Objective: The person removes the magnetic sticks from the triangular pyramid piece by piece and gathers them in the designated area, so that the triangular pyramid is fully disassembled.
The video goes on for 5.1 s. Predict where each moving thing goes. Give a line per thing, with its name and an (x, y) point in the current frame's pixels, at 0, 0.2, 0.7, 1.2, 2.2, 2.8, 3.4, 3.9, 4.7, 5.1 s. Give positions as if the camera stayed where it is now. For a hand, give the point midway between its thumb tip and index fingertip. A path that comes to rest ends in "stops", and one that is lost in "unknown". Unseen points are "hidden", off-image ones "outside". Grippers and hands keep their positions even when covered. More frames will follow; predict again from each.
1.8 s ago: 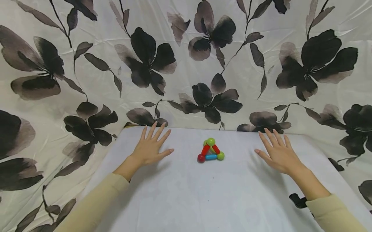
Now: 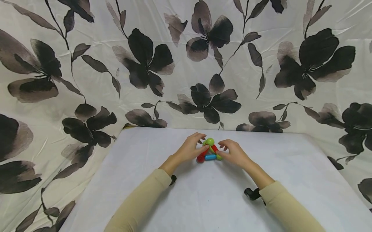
green magnetic ball: (210, 142) (210, 142) (210, 142) (205, 141) (194, 148) (192, 154) stops
red magnetic stick: (204, 153) (204, 153) (204, 153) (204, 151) (201, 156) (200, 159) stops
red magnetic stick: (215, 149) (215, 148) (214, 147) (217, 147) (232, 150) (235, 155) stops
red magnetic ball: (201, 159) (201, 159) (201, 159) (203, 161) (208, 164) (212, 165) stops
left hand: (202, 141) (205, 142) (206, 142) (200, 140) (191, 147) (187, 153) (186, 156) stops
right hand: (212, 148) (208, 149) (206, 149) (210, 148) (224, 151) (228, 156) (227, 155) (215, 152) (194, 162) (194, 162)

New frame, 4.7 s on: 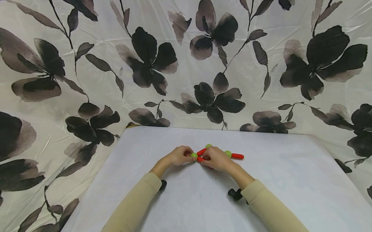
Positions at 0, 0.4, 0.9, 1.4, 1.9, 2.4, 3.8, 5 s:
green magnetic ball: (194, 156) (195, 157) (195, 156) (194, 156) (194, 156) (194, 156) (190, 160) (189, 147)
red magnetic stick: (201, 160) (201, 160) (205, 165) stops
left hand: (189, 157) (189, 157) (189, 157) (189, 157) (189, 157) (189, 157) (185, 161) (184, 147)
right hand: (196, 162) (197, 162) (201, 167) (200, 160) (196, 153) (196, 155) (198, 154) (209, 166)

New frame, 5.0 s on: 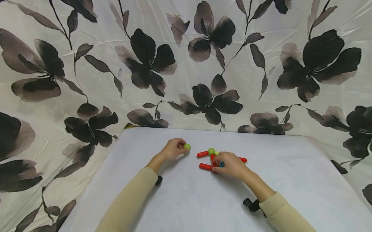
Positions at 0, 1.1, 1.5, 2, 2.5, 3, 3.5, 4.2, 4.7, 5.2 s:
green magnetic ball: (187, 148) (193, 140) stops
red magnetic stick: (202, 154) (202, 154) (202, 154) (202, 154) (203, 154) (203, 154) (197, 157) (169, 153) (161, 153) (160, 153)
left hand: (182, 147) (188, 140) (186, 140) (193, 149) (196, 155) (196, 156) (190, 158) (162, 154) (154, 154) (154, 154)
right hand: (207, 167) (206, 169) (206, 169) (206, 167) (205, 151) stops

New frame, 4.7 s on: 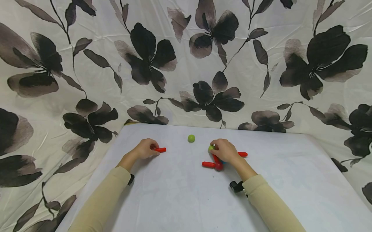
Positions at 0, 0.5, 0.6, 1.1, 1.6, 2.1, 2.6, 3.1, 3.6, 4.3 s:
red magnetic stick: (208, 164) (208, 164) (208, 164) (208, 164) (208, 164) (209, 165) (210, 167) (206, 168) (184, 165) (162, 159)
left hand: (154, 151) (154, 151) (154, 151) (159, 149) (184, 159) (201, 165) (201, 167) (197, 168) (176, 167) (155, 160)
right hand: (205, 148) (205, 148) (206, 149) (212, 156) (211, 165) stops

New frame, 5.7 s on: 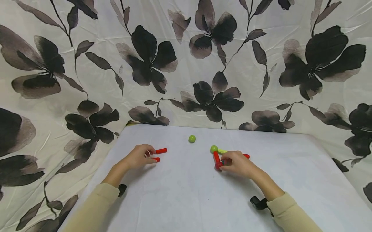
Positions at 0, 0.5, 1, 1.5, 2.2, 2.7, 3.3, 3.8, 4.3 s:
green magnetic ball: (214, 149) (214, 149) (214, 149) (214, 149) (212, 157) (208, 159) stops
red magnetic stick: (216, 157) (216, 157) (216, 157) (216, 157) (217, 165) (215, 167) stops
red magnetic ball: (219, 166) (219, 166) (219, 166) (219, 167) (224, 175) stops
left hand: (152, 158) (170, 158) (192, 154) (203, 151) (207, 159) (204, 161) stops
right hand: (216, 165) (219, 160) (219, 153) (216, 152) (213, 158) (214, 158) (215, 157) (209, 164) (207, 167)

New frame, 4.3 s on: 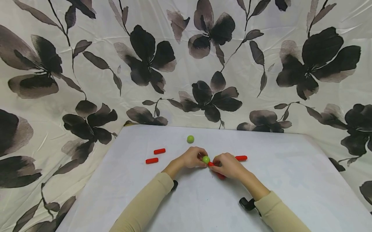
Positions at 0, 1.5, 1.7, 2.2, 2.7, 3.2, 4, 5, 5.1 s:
green magnetic ball: (206, 160) (204, 143) (203, 140) stops
red magnetic stick: (213, 167) (213, 168) (213, 168) (214, 170) (214, 170) (214, 171) (214, 174) (187, 167) (183, 164)
left hand: (202, 161) (199, 144) (198, 141) (195, 140) (204, 160) (208, 170) (207, 175) (182, 168) (178, 167)
right hand: (205, 167) (206, 170) (206, 170) (214, 163) (217, 170) (215, 174) (215, 175) (217, 172) (217, 172)

